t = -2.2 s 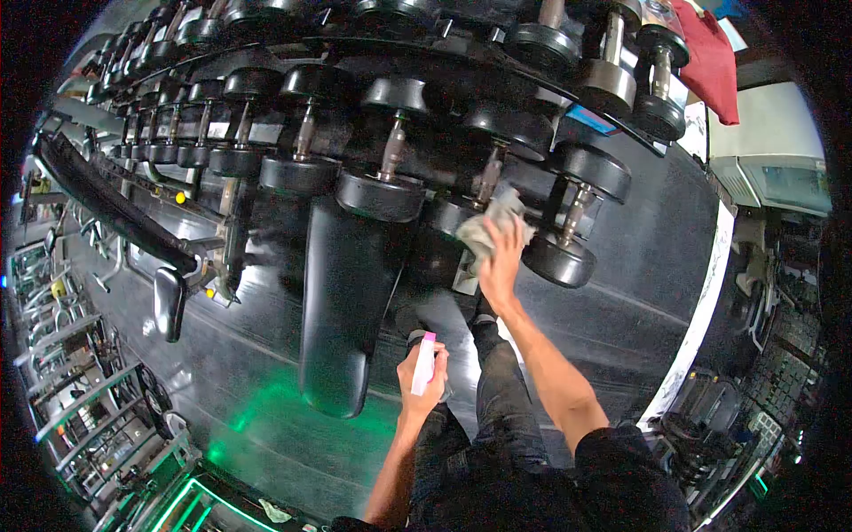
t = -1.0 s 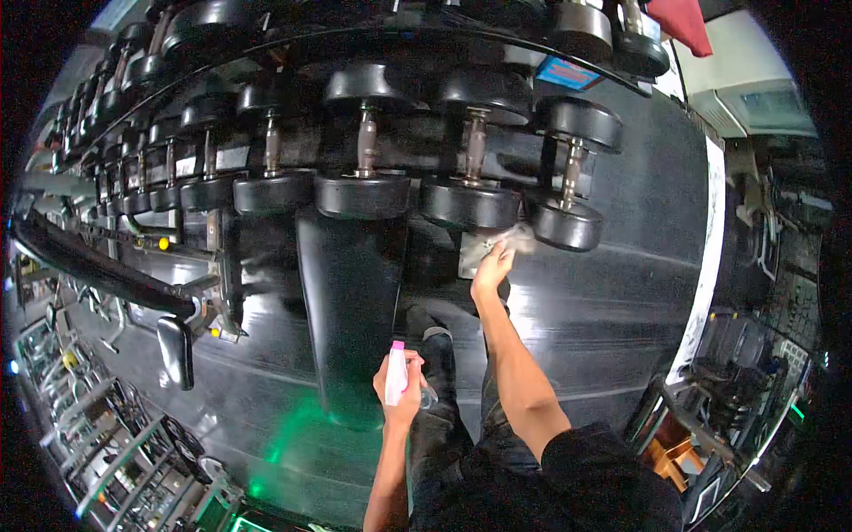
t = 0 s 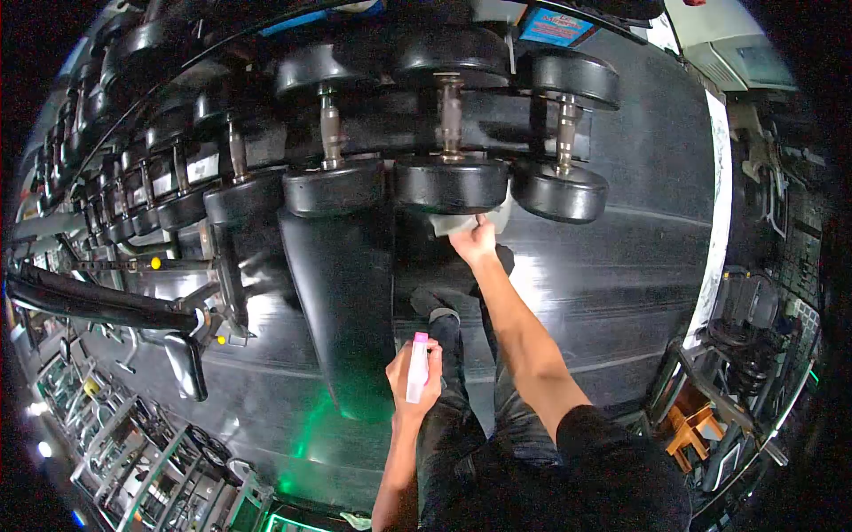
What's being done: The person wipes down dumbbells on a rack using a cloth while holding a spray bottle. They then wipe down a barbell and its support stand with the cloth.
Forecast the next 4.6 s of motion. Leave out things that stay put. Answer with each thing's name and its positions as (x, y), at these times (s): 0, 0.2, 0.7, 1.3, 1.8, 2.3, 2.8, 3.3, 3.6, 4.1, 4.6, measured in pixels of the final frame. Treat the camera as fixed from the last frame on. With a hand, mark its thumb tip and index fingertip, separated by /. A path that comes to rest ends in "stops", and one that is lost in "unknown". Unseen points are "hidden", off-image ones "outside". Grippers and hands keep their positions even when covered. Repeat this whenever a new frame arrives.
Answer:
spray bottle with pink nozzle: (418, 368) (415, 370) (420, 372) (419, 360) (417, 364) (433, 368) (503, 444) (574, 528) outside (684, 162) hidden
grey cleaning cloth: (461, 222) (459, 217) (432, 227) (426, 243) (403, 207) (490, 230) (658, 282) (718, 349) (736, 319) (780, 201) (732, 32)
left hand: (434, 345)/(432, 343) (430, 350)/(428, 348) (433, 349)/(431, 347) (435, 337)/(433, 334) (433, 343)/(429, 341) (457, 349)/(454, 344) (545, 423)/(542, 411) (626, 498)/(627, 486) (652, 502)/(654, 486) (751, 115)/(717, 59) unknown
right hand: (480, 200)/(468, 191) (472, 193)/(464, 182) (459, 201)/(442, 191) (447, 226)/(427, 220) (424, 193)/(408, 185) (506, 215)/(493, 205) (679, 290)/(656, 254) (740, 336)/(724, 315) (741, 333)/(744, 278) (804, 213)/(767, 149) unknown

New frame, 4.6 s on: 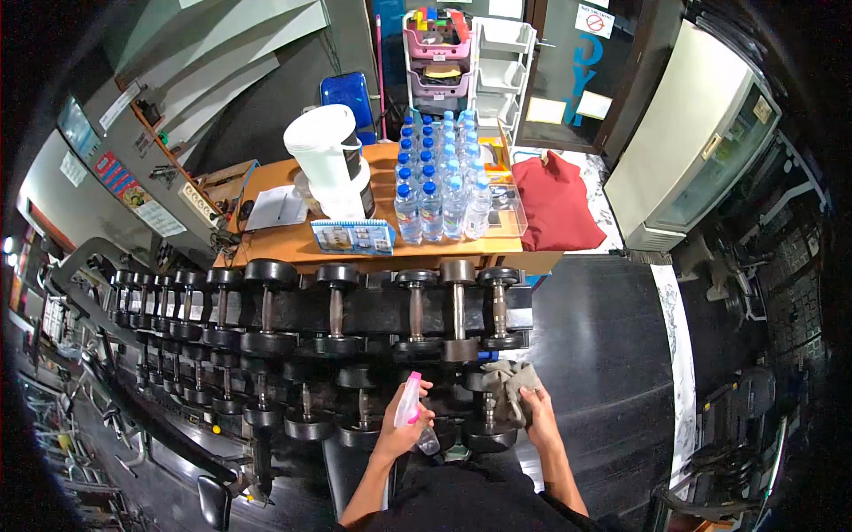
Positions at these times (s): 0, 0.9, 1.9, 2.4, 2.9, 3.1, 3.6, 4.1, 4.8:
spray bottle with pink nozzle: (413, 407) (450, 313) (459, 353) (458, 354) (458, 354) (459, 352) (458, 355) (454, 357) (422, 400)
grey cleaning cloth: (511, 390) (509, 316) (441, 259) (446, 248) (444, 255) (441, 252) (443, 260) (440, 253) (467, 273)
left hand: (434, 407)/(425, 386) (464, 291)/(458, 295) (475, 343)/(469, 334) (470, 346)/(468, 335) (470, 344)/(467, 336) (471, 342)/(467, 334) (471, 343)/(466, 337) (468, 345)/(467, 336) (436, 390)/(436, 381)
right hand: (521, 385)/(519, 370) (523, 303)/(519, 302) (437, 250)/(439, 252) (436, 250)/(438, 251) (443, 247)/(441, 250) (441, 247)/(441, 252) (446, 256)/(445, 257) (447, 267)/(445, 262) (477, 272)/(475, 264)

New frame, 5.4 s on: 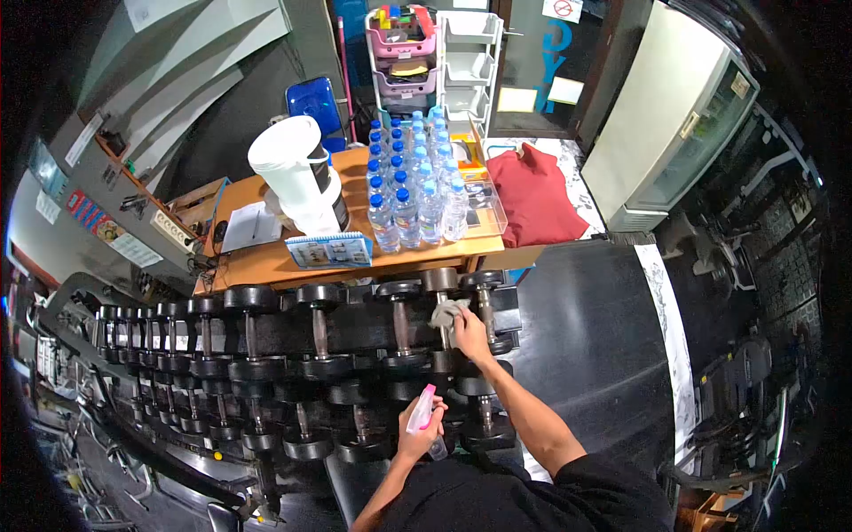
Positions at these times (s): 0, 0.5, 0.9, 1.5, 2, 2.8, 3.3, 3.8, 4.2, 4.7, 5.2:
spray bottle with pink nozzle: (425, 415) (417, 403) (406, 401) (428, 389) (433, 384) (418, 405) (412, 417) (406, 409) (405, 411) (416, 416) (416, 418)
grey cleaning cloth: (449, 314) (451, 296) (429, 308) (506, 343) (491, 336) (448, 298) (441, 337) (446, 328) (450, 327) (434, 324) (440, 337)
left hand: (441, 405)/(440, 396) (433, 393)/(432, 384) (423, 388)/(421, 381) (438, 369)/(436, 367) (443, 364)/(441, 361) (435, 394)/(433, 390) (430, 408)/(430, 401) (424, 397)/(423, 390) (421, 402)/(421, 395) (434, 406)/(433, 399) (434, 410)/(432, 401)
right hand: (458, 314)/(456, 301) (460, 280)/(451, 274) (435, 295)/(423, 286) (524, 337)/(509, 323) (500, 323)/(493, 314) (459, 299)/(452, 282) (445, 338)/(446, 334) (425, 345)/(429, 341) (460, 317)/(469, 319) (444, 316)/(442, 312) (437, 352)/(442, 343)

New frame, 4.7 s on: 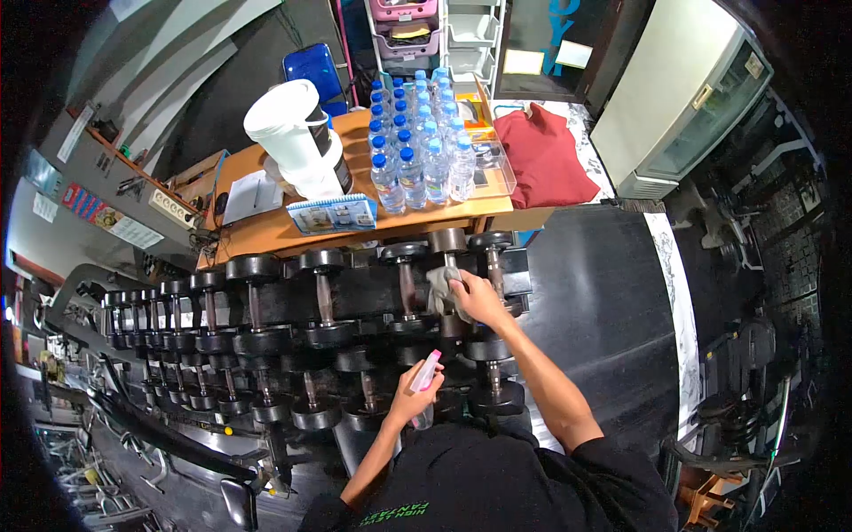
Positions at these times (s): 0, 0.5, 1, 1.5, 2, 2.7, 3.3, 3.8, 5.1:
spray bottle with pink nozzle: (423, 383) (423, 386) (422, 392) (409, 409) (397, 412) (402, 415) (402, 432) (401, 426) (409, 437)
grey cleaning cloth: (442, 287) (448, 300) (461, 328) (467, 345) (450, 315) (447, 349) (439, 335) (467, 366) (435, 344)
left hand: (442, 373)/(441, 365) (442, 377)/(440, 368) (441, 383)/(440, 373) (426, 399)/(425, 391) (415, 401)/(412, 393) (421, 405)/(420, 397) (420, 423)/(419, 415) (418, 416)/(417, 406) (426, 426)/(425, 422)
right hand: (452, 278)/(450, 274) (444, 316)/(450, 307) (477, 350)/(473, 340) (485, 322)/(478, 319) (456, 321)/(456, 298) (471, 358)/(456, 343) (446, 348)/(442, 337) (483, 345)/(472, 340) (463, 337)/(451, 327)

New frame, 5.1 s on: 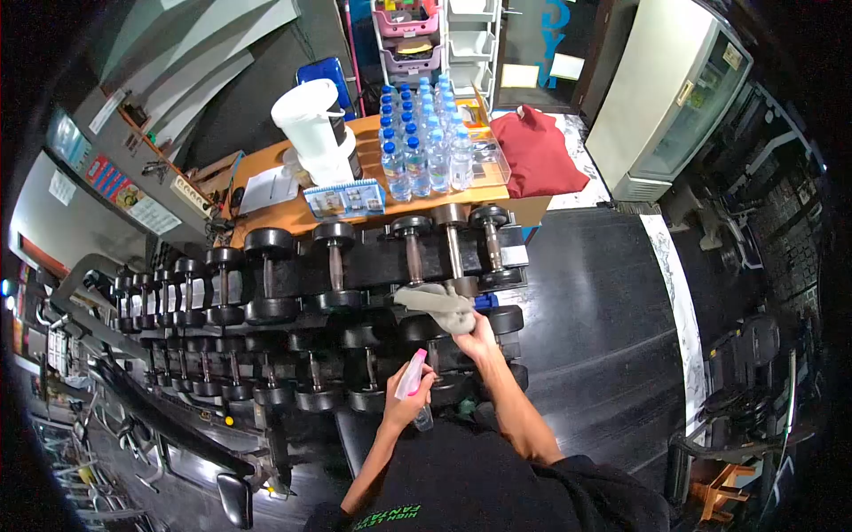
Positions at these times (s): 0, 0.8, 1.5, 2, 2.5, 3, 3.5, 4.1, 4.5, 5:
spray bottle with pink nozzle: (414, 383) (454, 346) (488, 296) (493, 262) (490, 241) (492, 242) (506, 279) (503, 282) (502, 282) (501, 275)
grey cleaning cloth: (439, 307) (525, 319) (549, 276) (557, 255) (550, 241) (532, 206) (467, 202) (475, 202) (490, 203) (476, 205)
left hand: (431, 372)/(430, 367) (476, 337)/(470, 326) (504, 285)/(497, 277) (505, 243)/(500, 239) (502, 220)/(498, 224) (502, 221)/(498, 223) (518, 265)/(513, 262) (514, 268)/(510, 264) (514, 270)/(508, 263) (510, 264)/(507, 259)
right hand: (465, 300)/(453, 290) (541, 306)/(530, 300) (560, 262)/(544, 254) (569, 243)/(553, 233) (564, 231)/(547, 224) (541, 194)/(528, 193) (476, 201)/(472, 197) (494, 211)/(480, 200) (501, 217)/(489, 202) (488, 216)/(475, 210)

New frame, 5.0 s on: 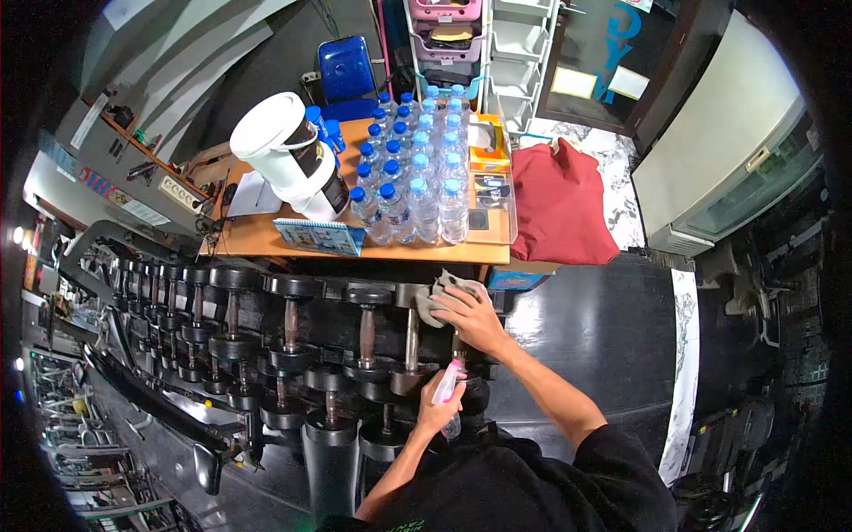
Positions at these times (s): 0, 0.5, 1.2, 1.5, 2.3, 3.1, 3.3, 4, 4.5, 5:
spray bottle with pink nozzle: (449, 392) (433, 395) (434, 384) (434, 386) (439, 389) (434, 384) (430, 386) (400, 432) (401, 442) (410, 448)
grey cleaning cloth: (443, 299) (468, 297) (463, 300) (481, 303) (476, 303) (488, 312) (475, 324) (476, 326) (437, 345) (454, 327)
left hand: (464, 382)/(463, 373) (447, 372)/(447, 371) (449, 367)/(445, 363) (448, 368)/(445, 364) (454, 372)/(450, 369) (448, 368)/(446, 368) (446, 369)/(445, 368) (412, 414)/(412, 414) (416, 426)/(415, 423) (423, 432)/(422, 430)
right hand: (456, 315)/(438, 308) (473, 316)/(458, 300) (474, 319)/(459, 298) (484, 318)/(486, 293) (481, 323)/(476, 301) (491, 329)/(490, 304) (483, 344)/(483, 320) (482, 320)/(488, 311) (447, 331)/(435, 328) (469, 317)/(458, 307)

